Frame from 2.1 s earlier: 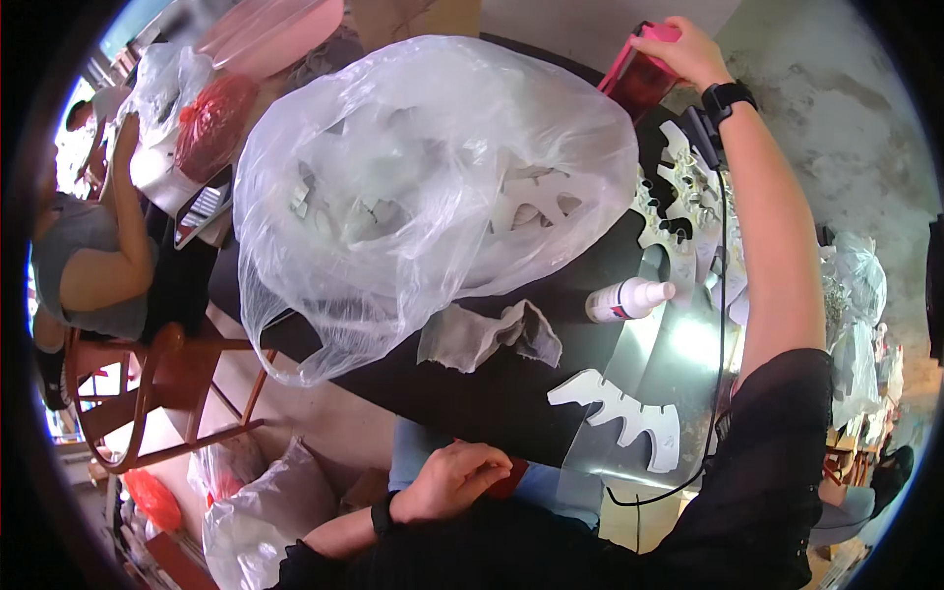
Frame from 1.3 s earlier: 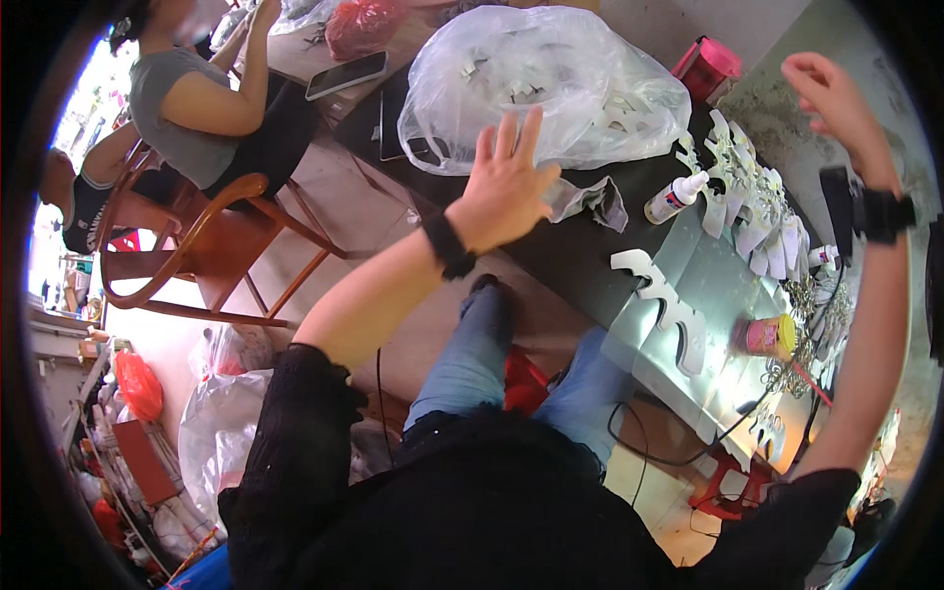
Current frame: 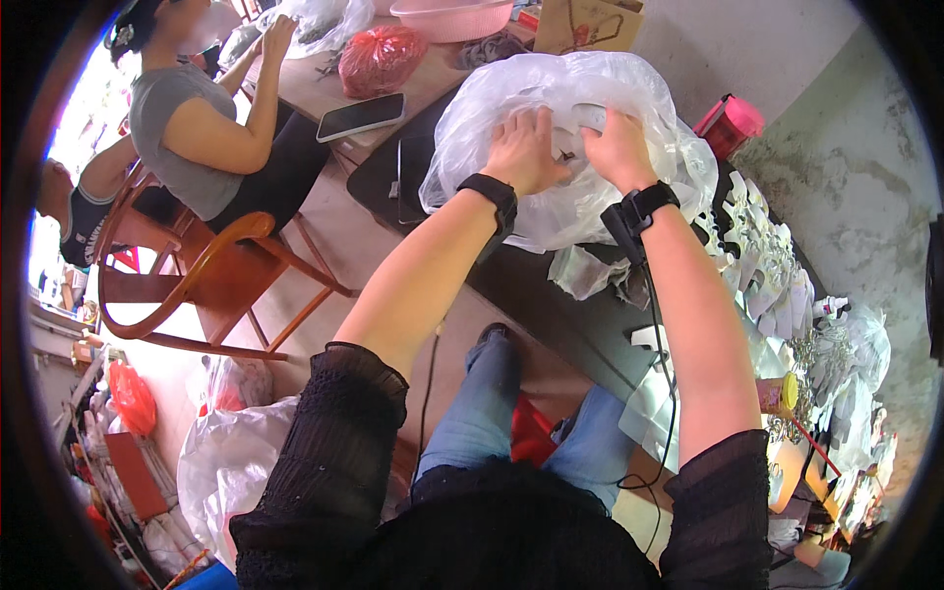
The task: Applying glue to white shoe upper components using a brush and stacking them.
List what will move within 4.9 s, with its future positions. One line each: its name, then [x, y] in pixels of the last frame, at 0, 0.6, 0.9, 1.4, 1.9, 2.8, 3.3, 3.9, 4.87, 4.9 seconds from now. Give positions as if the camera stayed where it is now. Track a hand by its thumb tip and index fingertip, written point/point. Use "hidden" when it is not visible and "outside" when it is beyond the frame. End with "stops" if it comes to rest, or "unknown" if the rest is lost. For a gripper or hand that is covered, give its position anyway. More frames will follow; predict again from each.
stack of white shoe upper pieces: [578, 130] [594, 117] [570, 144] [609, 206] [595, 322] [594, 260] [593, 265] [590, 261] [580, 274] [578, 282]
crumpled grey cloth: [593, 274] [593, 274] [593, 274] [593, 274] [592, 267] [759, 93] [737, 181] [711, 249] [753, 296] [754, 296]
left hand: [567, 169]/[545, 106] [566, 143]/[589, 107] [542, 151]/[576, 124] [539, 235]/[599, 170] [544, 349]/[575, 299] [569, 306]/[573, 230] [570, 310]/[578, 233] [562, 328]/[570, 270] [618, 354]/[630, 309] [631, 360]/[645, 312]
right hand: [584, 128]/[596, 106] [579, 128]/[597, 88] [568, 190]/[565, 108] [630, 239]/[624, 177] [618, 283]/[628, 266] [785, 80]/[775, 73] [751, 163]/[751, 172] [719, 236]/[725, 230] [764, 266]/[762, 259] [755, 279]/[753, 272]

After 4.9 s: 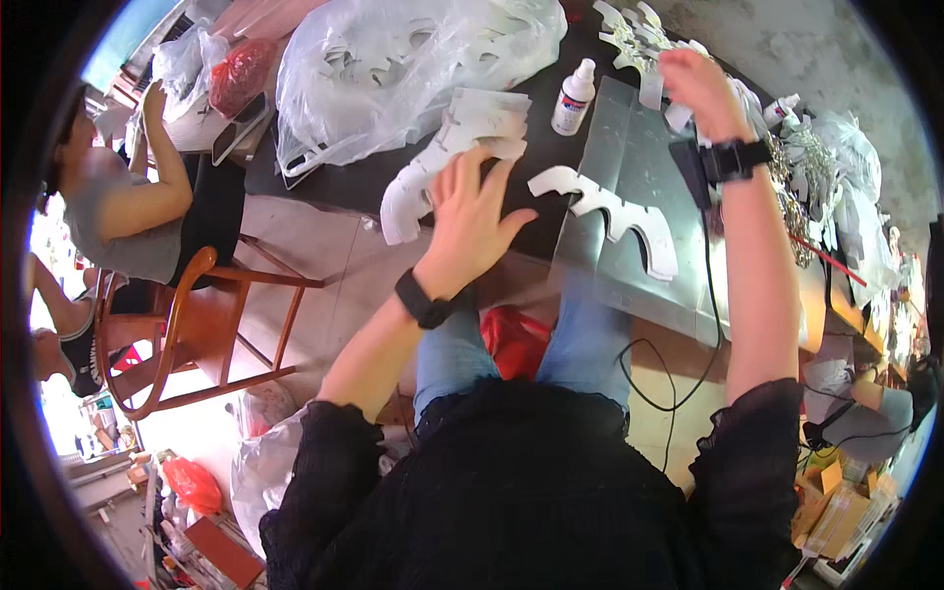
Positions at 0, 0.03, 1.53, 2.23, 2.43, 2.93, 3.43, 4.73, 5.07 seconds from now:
crumpled grey cloth: [680, 114] [682, 113] [748, 110] stops
white notched shoe upper piece: [611, 206] [611, 206] [648, 225] [655, 259] [657, 251] [655, 212] [648, 204] stops
white notched shoe upper piece: hidden hidden hidden hidden [674, 263] [670, 243] stops
left hand: [521, 211]/[505, 159] [538, 212]/[524, 155] [605, 198]/[604, 173] [606, 251]/[595, 231] [603, 245]/[601, 231] [624, 245]/[627, 219] [659, 335]/[675, 287] [733, 243]/[722, 166] [733, 239]/[723, 168]
right hand: [660, 68]/[658, 65] [652, 83]/[651, 79] [679, 249]/[683, 230] [695, 277]/[702, 272] [706, 270]/[707, 267] [696, 238]/[693, 241] [732, 272]/[734, 263] [764, 217]/[755, 182] [761, 217]/[755, 185]

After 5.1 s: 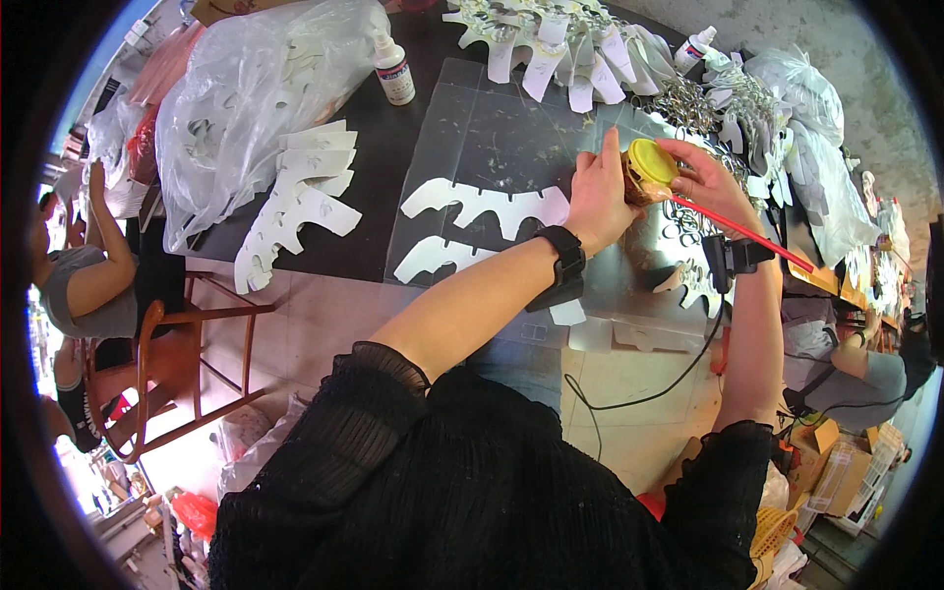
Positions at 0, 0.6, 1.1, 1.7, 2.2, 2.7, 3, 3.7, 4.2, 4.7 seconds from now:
left hand: [641, 214]/[612, 132] [642, 211]/[610, 138] [639, 213]/[616, 157] [639, 215]/[614, 159] [643, 217]/[615, 153] [644, 213]/[616, 159] stops
right hand: [671, 183]/[659, 145] [674, 183]/[658, 142] [682, 158]/[670, 137] [684, 184]/[671, 150] [678, 180]/[666, 148] [675, 159]/[670, 137] [678, 145]/[671, 137] [669, 127]/[657, 118] [661, 113]/[648, 105] [645, 111]/[634, 109]

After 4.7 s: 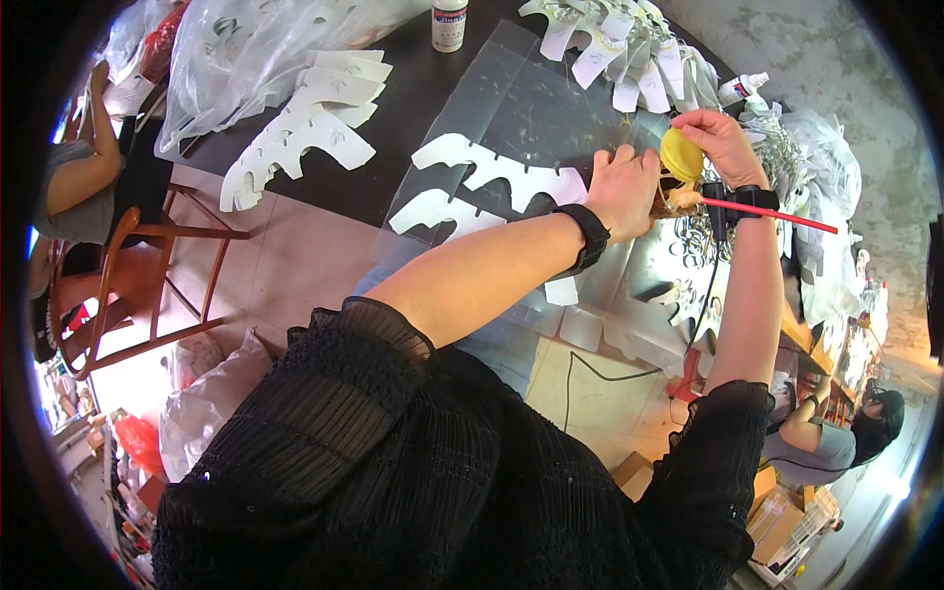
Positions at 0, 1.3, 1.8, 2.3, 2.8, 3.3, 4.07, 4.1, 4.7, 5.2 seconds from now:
red-handled glue brush: [758, 211] [806, 250] [741, 237] [774, 238] [787, 251] [764, 272] [747, 267] stops
left hand: [643, 218]/[646, 170] [645, 222]/[642, 167] [647, 224]/[644, 166] [646, 224]/[645, 166] [648, 227]/[647, 166] [648, 225]/[644, 124] [649, 221]/[635, 126] [649, 219]/[634, 125] [648, 237]/[641, 118] [654, 253]/[647, 139]
right hand: [683, 129]/[673, 125] [848, 271]/[829, 251] [727, 219]/[721, 215] [787, 230]/[769, 223] [823, 266]/[812, 258] [795, 299]/[780, 290] [774, 308]/[766, 294] [770, 306]/[764, 293] [771, 303]/[758, 285] [764, 299]/[754, 291]

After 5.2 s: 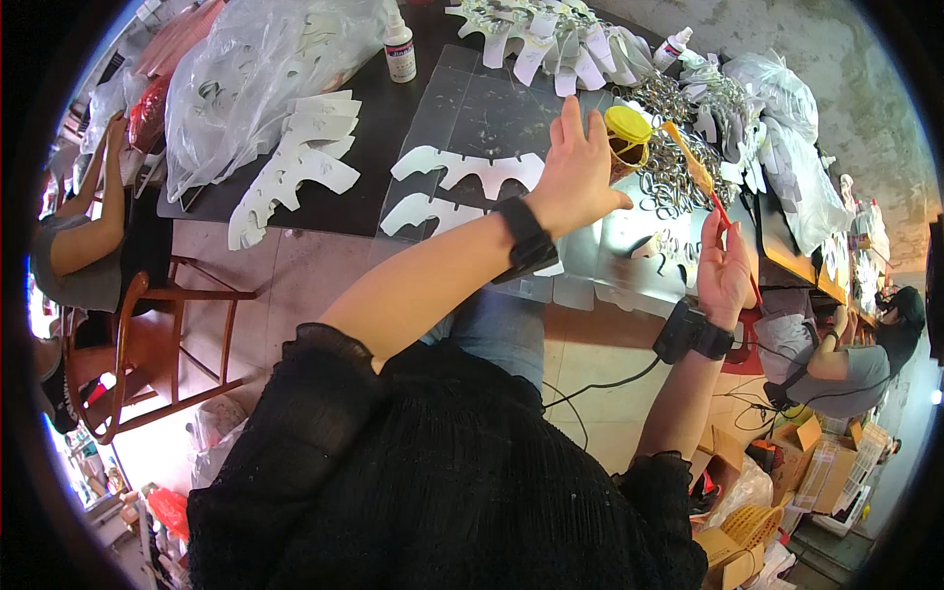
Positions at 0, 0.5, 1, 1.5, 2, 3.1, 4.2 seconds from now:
red-handled glue brush: [717, 204] [710, 218] [712, 223] [720, 222] [718, 215] [756, 200] [734, 220]
left hand: [622, 208]/[587, 111] [502, 306]/[508, 254] unknown
right hand: [743, 228]/[732, 224] [740, 231]/[722, 227] [736, 237]/[729, 229] [757, 236]/[729, 223] [737, 225]/[731, 217] [769, 190]/[756, 187] [768, 235]/[741, 223]

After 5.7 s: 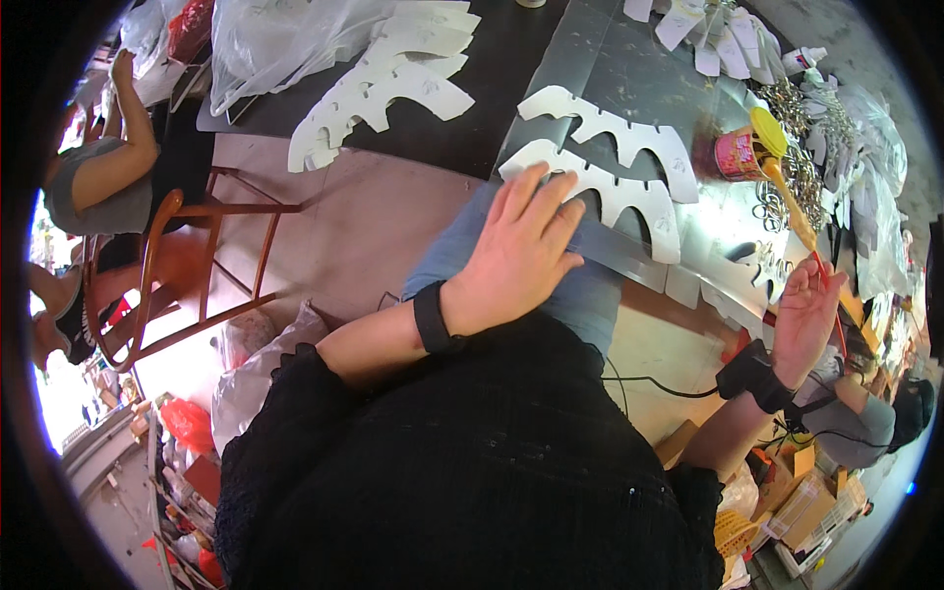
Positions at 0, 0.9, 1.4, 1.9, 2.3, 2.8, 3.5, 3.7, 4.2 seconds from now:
red-handled glue brush: [814, 251] [670, 187] [722, 224] [749, 246] [737, 263] [747, 262] [741, 273] [736, 262] [737, 280]
left hand: [575, 266]/[585, 211] [565, 274]/[567, 216] [564, 268]/[567, 211] [572, 264]/[569, 209] [627, 297]/[635, 242] [624, 306]/[646, 250] stops
right hand: [842, 282]/[825, 264] [690, 165]/[671, 173] [750, 208]/[730, 216] [769, 234]/[751, 236] [750, 258]/[742, 253] [770, 263]/[759, 252] [749, 271]/[745, 263] [742, 256]/[737, 248] [740, 272]/[736, 263]

